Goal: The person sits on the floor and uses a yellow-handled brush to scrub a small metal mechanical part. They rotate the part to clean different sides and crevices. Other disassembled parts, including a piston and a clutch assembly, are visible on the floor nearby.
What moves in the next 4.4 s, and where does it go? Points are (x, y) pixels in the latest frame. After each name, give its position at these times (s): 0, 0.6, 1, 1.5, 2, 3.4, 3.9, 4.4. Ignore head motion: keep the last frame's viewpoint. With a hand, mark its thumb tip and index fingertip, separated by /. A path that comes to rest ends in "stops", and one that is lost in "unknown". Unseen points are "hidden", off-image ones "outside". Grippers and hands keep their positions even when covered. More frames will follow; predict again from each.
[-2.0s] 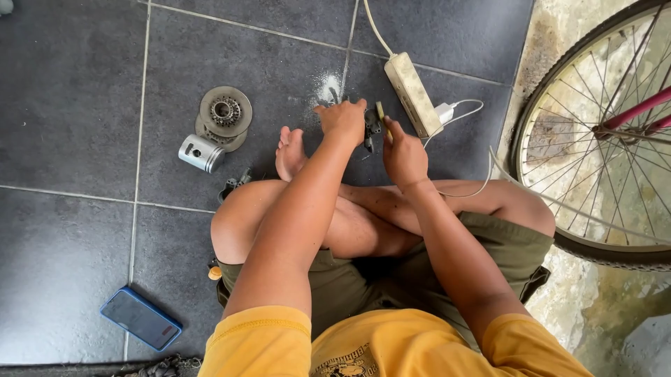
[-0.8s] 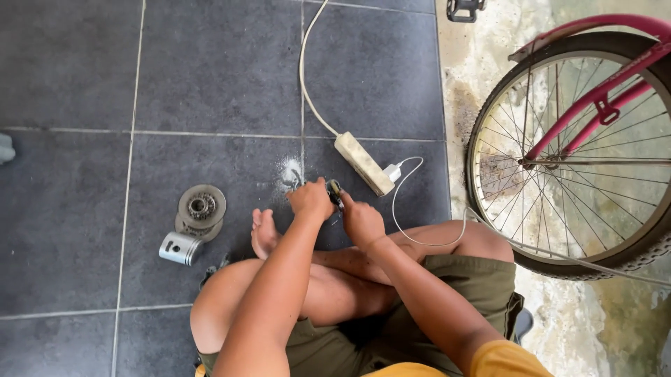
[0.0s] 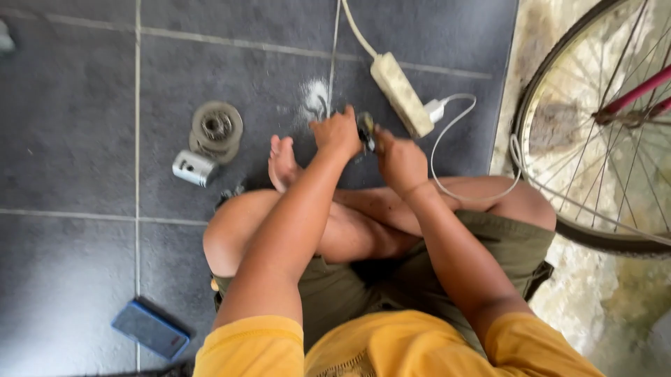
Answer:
yellow-handled brush: (373, 133) (370, 127) (372, 124) (375, 148) (376, 125) (374, 132) (384, 138) (383, 124)
right hand: (380, 148)/(378, 131) (376, 139)/(370, 120) (379, 144)/(373, 126) (382, 165)/(375, 146) (379, 142)/(374, 124) (381, 146)/(374, 131) (392, 154)/(385, 138) (386, 147)/(382, 125)

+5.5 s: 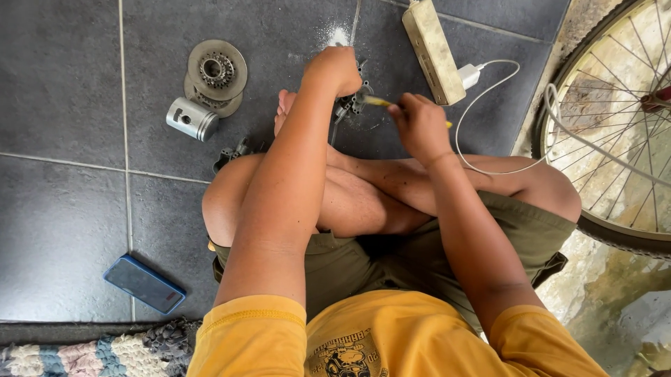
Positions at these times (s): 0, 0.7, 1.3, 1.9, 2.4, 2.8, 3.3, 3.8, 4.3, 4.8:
yellow-handled brush: (386, 104) (404, 85) (380, 93) (381, 89) (377, 89) (386, 74) (376, 94) (384, 80) (376, 111) (372, 102)
small metal carburetor body: (353, 94) (357, 74) (364, 79) (366, 83) (364, 84) (365, 85) (363, 85) (364, 82) (356, 80) (363, 84)
left hand: (339, 79)/(346, 66) (347, 46)/(355, 45) (348, 52)/(352, 54) (355, 56)/(349, 61) (351, 58)/(349, 58) (354, 58)/(352, 60) (351, 57)/(349, 59) (356, 59)/(353, 61) (360, 57)/(349, 48) (358, 60)/(350, 65)
right hand: (391, 107)/(405, 117) (405, 107)/(407, 73) (383, 114)/(383, 85) (383, 117)/(384, 86) (377, 121)/(380, 89) (385, 100)/(388, 70) (375, 124)/(379, 92) (389, 105)/(385, 77) (379, 122)/(374, 99) (374, 112)/(372, 91)

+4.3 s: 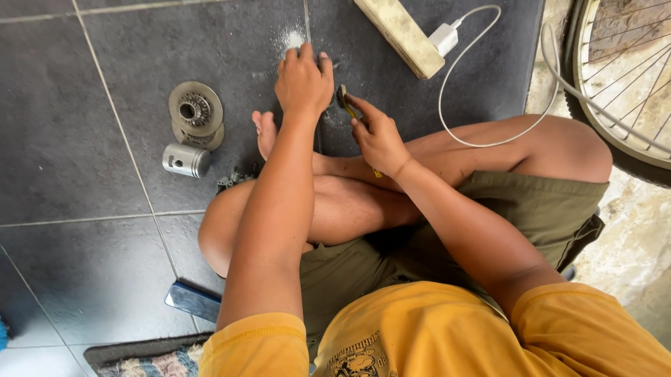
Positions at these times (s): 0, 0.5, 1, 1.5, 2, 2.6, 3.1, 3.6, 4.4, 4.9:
yellow-handled brush: (349, 108) (345, 99) (352, 95) (343, 97) (341, 99) (353, 84) (347, 89) (342, 92) stops
small metal carburetor body: (326, 80) (334, 82) (330, 89) (315, 90) (318, 68) (326, 80) stops
left hand: (321, 56)/(311, 49) (320, 60)/(314, 66) (318, 56)/(313, 78) (339, 62)/(304, 66) (319, 82)/(303, 55) (310, 84)/(322, 56) (330, 92)/(325, 58) (333, 99)/(321, 62) (325, 92)/(322, 60) (327, 94)/(322, 60)
right hand: (354, 119)/(345, 96) (348, 110)/(342, 88) (356, 109)/(350, 83) (345, 110)/(339, 82) (341, 113)/(338, 83) (355, 103)/(353, 80) (349, 107)/(346, 85) (345, 109)/(341, 87) stops

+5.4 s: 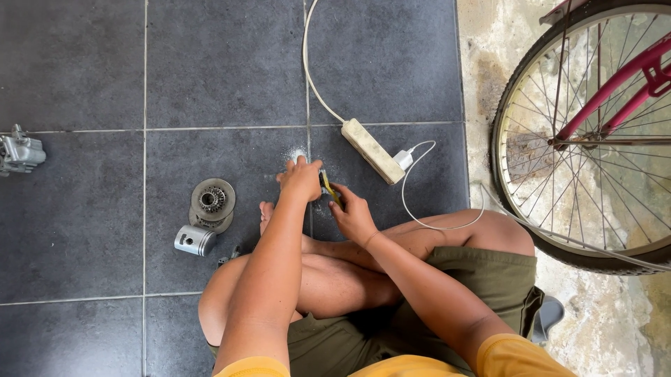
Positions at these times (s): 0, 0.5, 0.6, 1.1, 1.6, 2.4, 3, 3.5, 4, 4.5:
yellow-handled brush: (329, 187) (343, 189) (340, 189) (341, 186) (336, 185) (336, 201) (331, 184) (328, 181) stops
right hand: (331, 203)/(329, 183) (352, 201)/(342, 187) (348, 199)/(340, 186) (349, 194)/(344, 186) (348, 189)/(340, 186) (347, 204)/(340, 202) (338, 200)/(333, 187) stops

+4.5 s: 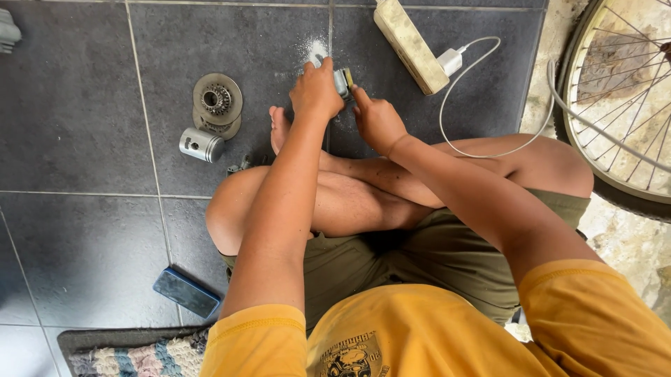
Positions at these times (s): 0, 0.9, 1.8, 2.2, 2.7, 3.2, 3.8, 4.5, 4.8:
yellow-handled brush: (350, 84) (358, 97) (363, 66) (359, 63) (369, 56) (364, 55) (345, 88) (364, 65) (365, 69)
small metal carburetor body: (340, 83) (339, 76) (350, 66) (347, 63) (348, 64) (345, 65) (344, 60) (348, 68) (348, 67)
left hand: (337, 99)/(329, 67) (343, 98)/(328, 65) (339, 40)/(326, 57) (333, 38)/(322, 54) (338, 39)/(330, 57) (337, 38)/(329, 59) (324, 35)/(326, 57) (335, 38)/(326, 52) (331, 38)/(325, 53)
right hand: (357, 110)/(353, 90) (362, 117)/(361, 102) (366, 85)/(362, 73) (363, 78)/(356, 62) (373, 72)/(369, 56) (371, 72)/(363, 56) (349, 108)/(344, 90) (368, 82)/(364, 67) (368, 87)/(365, 71)

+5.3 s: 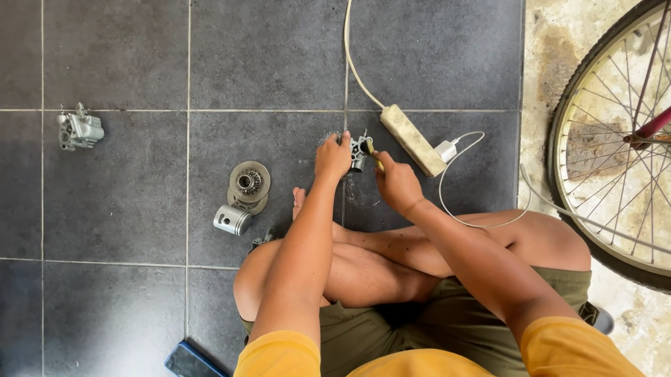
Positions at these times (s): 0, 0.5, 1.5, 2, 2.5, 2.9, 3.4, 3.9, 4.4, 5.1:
yellow-handled brush: (374, 157) (364, 158) (364, 159) (365, 158) (370, 155) (370, 154) (385, 165) (381, 164) (386, 150) (387, 147)
small metal carburetor body: (359, 152) (360, 149) (363, 150) (364, 148) (364, 150) (363, 150) (369, 156) (374, 156) stops
left hand: (344, 132)/(336, 140) (342, 134)/(341, 140) (367, 172)/(352, 145) (366, 172)/(354, 137) (364, 173)/(355, 138) (362, 173)/(353, 139) (368, 182)/(360, 140) (361, 174)/(365, 140) (355, 169)/(367, 142) (359, 168)/(371, 143)
right hand: (378, 170)/(375, 158) (370, 176)/(369, 166) (372, 175)/(370, 167) (371, 173)/(370, 163) (374, 170)/(372, 158) (376, 169)/(370, 156) (392, 181)/(385, 164) (389, 177)/(382, 164) (392, 164)/(387, 149) (393, 160)/(388, 148)

